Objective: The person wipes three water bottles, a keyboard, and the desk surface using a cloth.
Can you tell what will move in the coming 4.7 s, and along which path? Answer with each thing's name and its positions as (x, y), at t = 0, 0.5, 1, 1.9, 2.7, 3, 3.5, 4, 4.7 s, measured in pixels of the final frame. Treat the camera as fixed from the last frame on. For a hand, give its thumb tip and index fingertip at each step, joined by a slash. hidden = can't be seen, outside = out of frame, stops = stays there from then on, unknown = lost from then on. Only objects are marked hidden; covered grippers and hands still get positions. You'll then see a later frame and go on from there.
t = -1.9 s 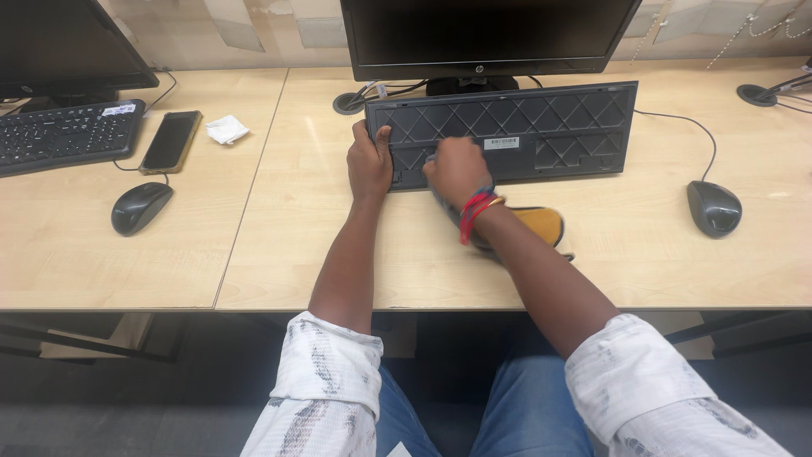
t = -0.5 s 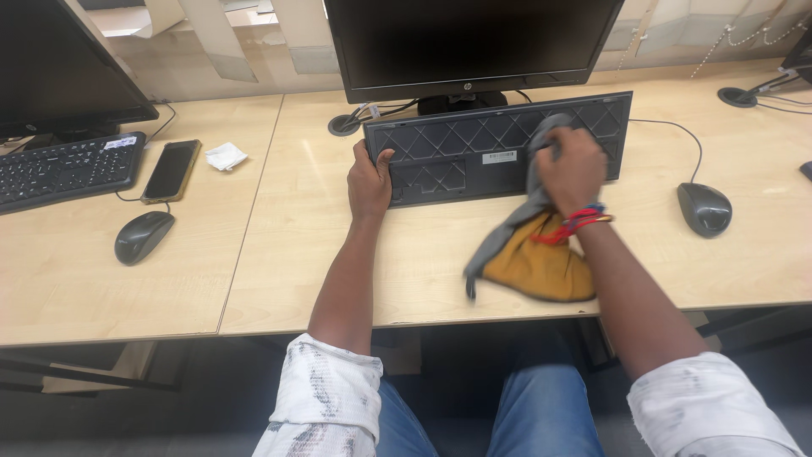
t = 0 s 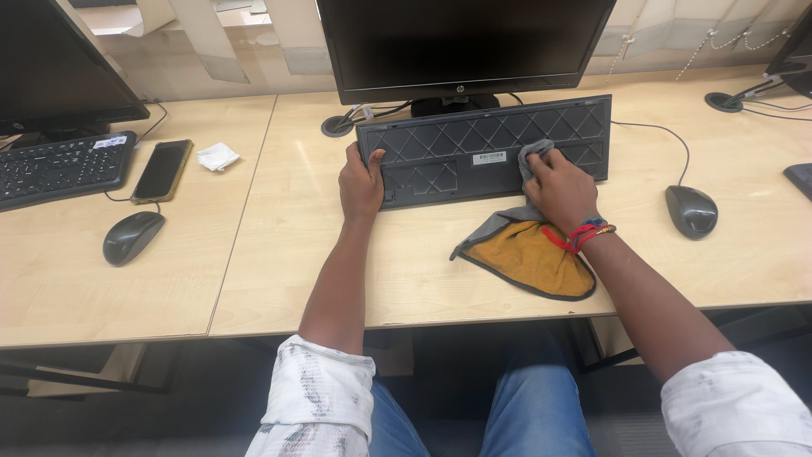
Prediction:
black keyboard: (487, 150) (492, 147) (490, 147) (497, 147) (510, 155) (530, 174) (519, 200) (504, 209) (479, 210)
grey and yellow cloth: (525, 239) (525, 245) (522, 242) (506, 185) (467, 182) (484, 181) (447, 207) (477, 261) (552, 218)
left hand: (381, 148)/(366, 146) (383, 148)/(366, 147) (382, 147)/(366, 143) (386, 149)/(367, 142) (364, 153)/(368, 144) (356, 176)/(377, 160) (346, 184)/(367, 172) (355, 200)/(372, 194) (391, 254)/(331, 206)
right hand: (531, 178)/(528, 159) (534, 172)/(548, 173) (536, 166)/(530, 155) (503, 144)/(487, 108) (414, 154)/(403, 115) (426, 184)/(406, 159) (392, 221)/(368, 195) (496, 256)/(478, 237) (482, 169)/(485, 156)

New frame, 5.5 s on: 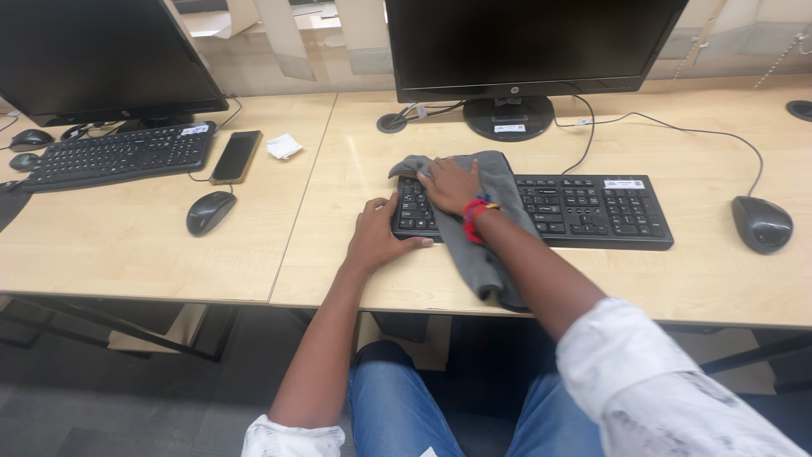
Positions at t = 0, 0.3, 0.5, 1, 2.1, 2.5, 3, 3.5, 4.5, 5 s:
black keyboard: (530, 208) (530, 209) (533, 209) (528, 204) (529, 204) (526, 203) (527, 202) (528, 202) (512, 218) (510, 217)
grey and yellow cloth: (476, 222) (462, 225) (496, 234) (500, 237) (624, 243) (579, 252) (481, 256) (498, 259) (559, 271) (550, 267)
left hand: (431, 248)/(392, 194) (426, 247)/(405, 212) (433, 247)/(395, 198) (432, 247)/(401, 210) (430, 245)/(392, 195) (432, 242)/(392, 193) (426, 243)/(392, 198) (424, 243)/(394, 194) (426, 259)/(390, 182) (420, 259)/(385, 178)
right hand: (419, 176)/(428, 162) (392, 203)/(388, 186) (445, 187)/(455, 175) (436, 222)/(431, 196) (598, 182)/(611, 165) (547, 210)/(573, 189) (418, 224)/(412, 193) (451, 226)/(430, 207) (507, 250)/(500, 209) (485, 207)/(488, 179)

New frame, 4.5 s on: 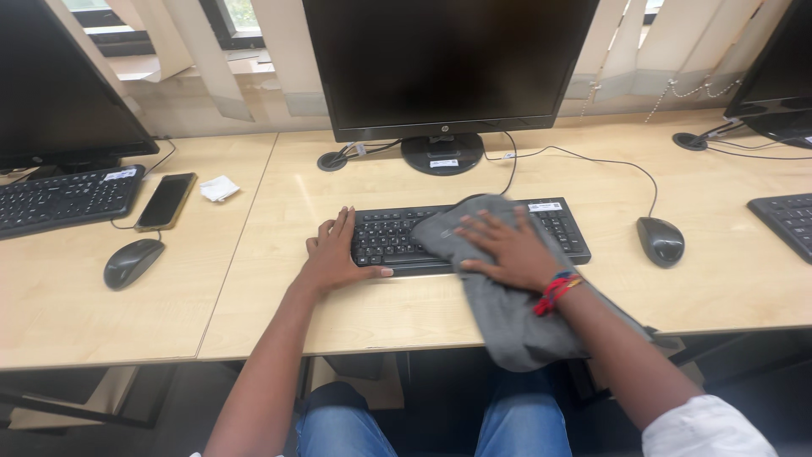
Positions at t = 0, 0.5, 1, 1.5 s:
grey and yellow cloth: (514, 282) (506, 279) (527, 264) (573, 244)
right hand: (465, 266)/(456, 229) (442, 227)/(442, 201) (485, 215)/(494, 197) (577, 167)/(582, 167)

